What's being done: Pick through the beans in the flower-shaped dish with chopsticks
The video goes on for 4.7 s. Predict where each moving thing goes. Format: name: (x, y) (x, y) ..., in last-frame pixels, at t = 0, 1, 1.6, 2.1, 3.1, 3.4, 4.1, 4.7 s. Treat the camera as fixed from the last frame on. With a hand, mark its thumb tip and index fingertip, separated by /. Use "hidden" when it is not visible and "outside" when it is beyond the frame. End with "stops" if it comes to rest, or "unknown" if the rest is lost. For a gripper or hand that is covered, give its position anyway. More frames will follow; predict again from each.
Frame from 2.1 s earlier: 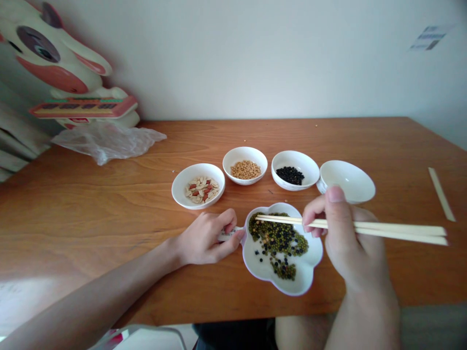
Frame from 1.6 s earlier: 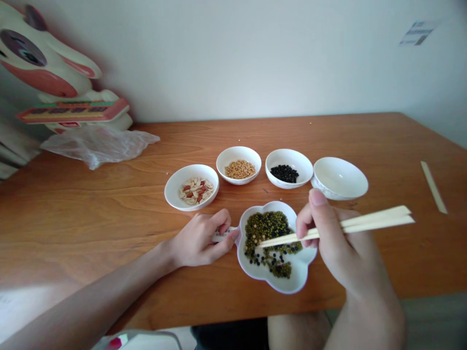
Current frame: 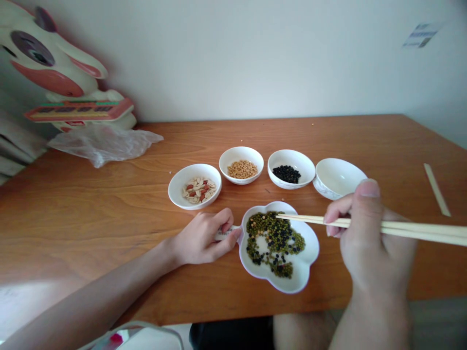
pair of wooden chopsticks: (372, 227) (365, 236) (364, 232) (333, 229) (346, 226) (344, 226) (339, 225) (344, 228)
right hand: (363, 186)/(328, 227) (328, 204)/(328, 249) (327, 196)/(312, 236) (308, 198)/(300, 237) (348, 193)/(302, 230) (345, 191)/(301, 229) (343, 193)/(300, 230) (345, 194)/(301, 233)

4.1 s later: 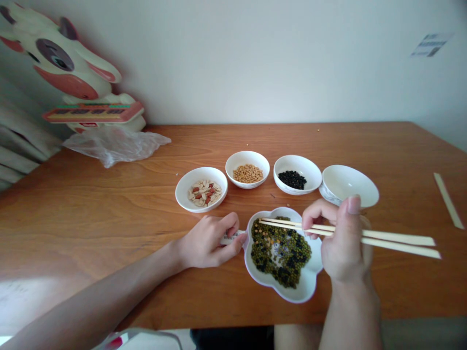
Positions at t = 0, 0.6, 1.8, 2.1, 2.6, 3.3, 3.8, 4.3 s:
pair of wooden chopsticks: (349, 234) (354, 238) (341, 240) (342, 240) (342, 239) (343, 240) (360, 244) (374, 239)
flower-shaped dish of beans: (284, 253) (284, 253) (283, 253) (283, 253) (283, 253) (283, 253) (284, 253) (282, 235)
right hand: (354, 202)/(307, 237) (356, 203)/(308, 240) (325, 205)/(302, 243) (330, 206)/(300, 243) (329, 204)/(302, 243) (330, 204)/(302, 244) (363, 208)/(316, 244) (399, 203)/(328, 234)

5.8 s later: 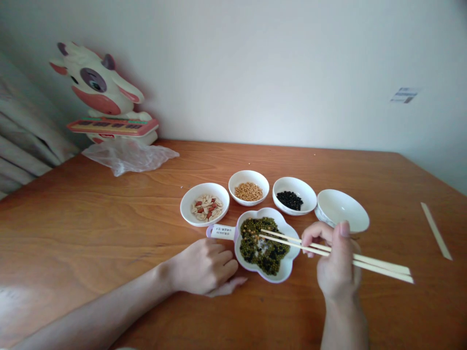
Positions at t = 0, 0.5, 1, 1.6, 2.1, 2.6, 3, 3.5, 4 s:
pair of wooden chopsticks: (336, 254) (310, 245) stops
left hand: (243, 278)/(229, 274) (252, 272)/(232, 260) stops
right hand: (345, 227)/(304, 250) (306, 220)/(284, 238) (303, 221)/(281, 239) (314, 217)/(280, 236) (310, 217)/(283, 238) (288, 222)/(280, 238) (306, 220)/(281, 240) (302, 216)/(280, 239) (301, 218)/(279, 239)

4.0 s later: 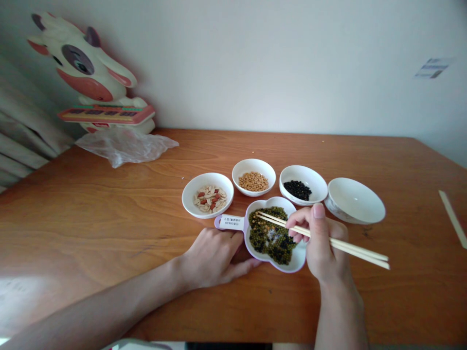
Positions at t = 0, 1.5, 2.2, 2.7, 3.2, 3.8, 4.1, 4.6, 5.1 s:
pair of wooden chopsticks: (323, 238) (322, 239) (322, 239) (335, 246) (329, 223) (323, 236) (325, 237) (332, 240) (331, 240)
right hand: (315, 208)/(288, 232) (318, 210)/(285, 233) (317, 211)/(285, 233) (335, 215)/(290, 234) (353, 193)/(293, 201) (332, 208)/(290, 234) (331, 208)/(290, 235) (337, 210)/(293, 238) (335, 211)/(294, 240)

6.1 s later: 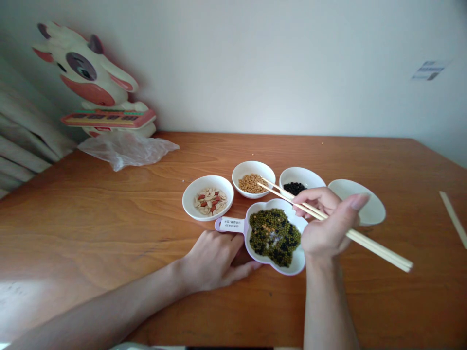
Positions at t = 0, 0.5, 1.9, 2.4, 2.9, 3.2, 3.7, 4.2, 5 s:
pair of wooden chopsticks: (335, 224) (375, 249) (348, 248) (344, 246) (343, 246) (353, 250) (369, 256) (339, 242) (336, 241)
right hand: (366, 196)/(297, 203) (389, 214)/(320, 234) (348, 216)/(301, 245) (342, 213)/(300, 244) (338, 213)/(299, 244) (354, 217)/(303, 244) (403, 229)/(317, 238) (350, 214)/(300, 241) (340, 210)/(296, 238)

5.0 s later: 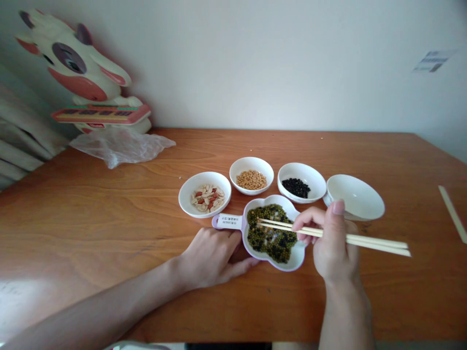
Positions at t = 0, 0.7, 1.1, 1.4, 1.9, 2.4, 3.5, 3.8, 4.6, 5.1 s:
pair of wooden chopsticks: (334, 236) (363, 243) (374, 254) (371, 251) (366, 244) (365, 244) (366, 243) (366, 242) (362, 243) (369, 246)
right hand: (339, 205)/(294, 234) (347, 205)/(312, 221) (346, 221)/(326, 239) (337, 214)/(315, 236) (338, 211)/(314, 230) (346, 210)/(312, 229) (346, 207)/(313, 230) (354, 205)/(315, 229) (359, 208)/(312, 231) (369, 210)/(313, 231)

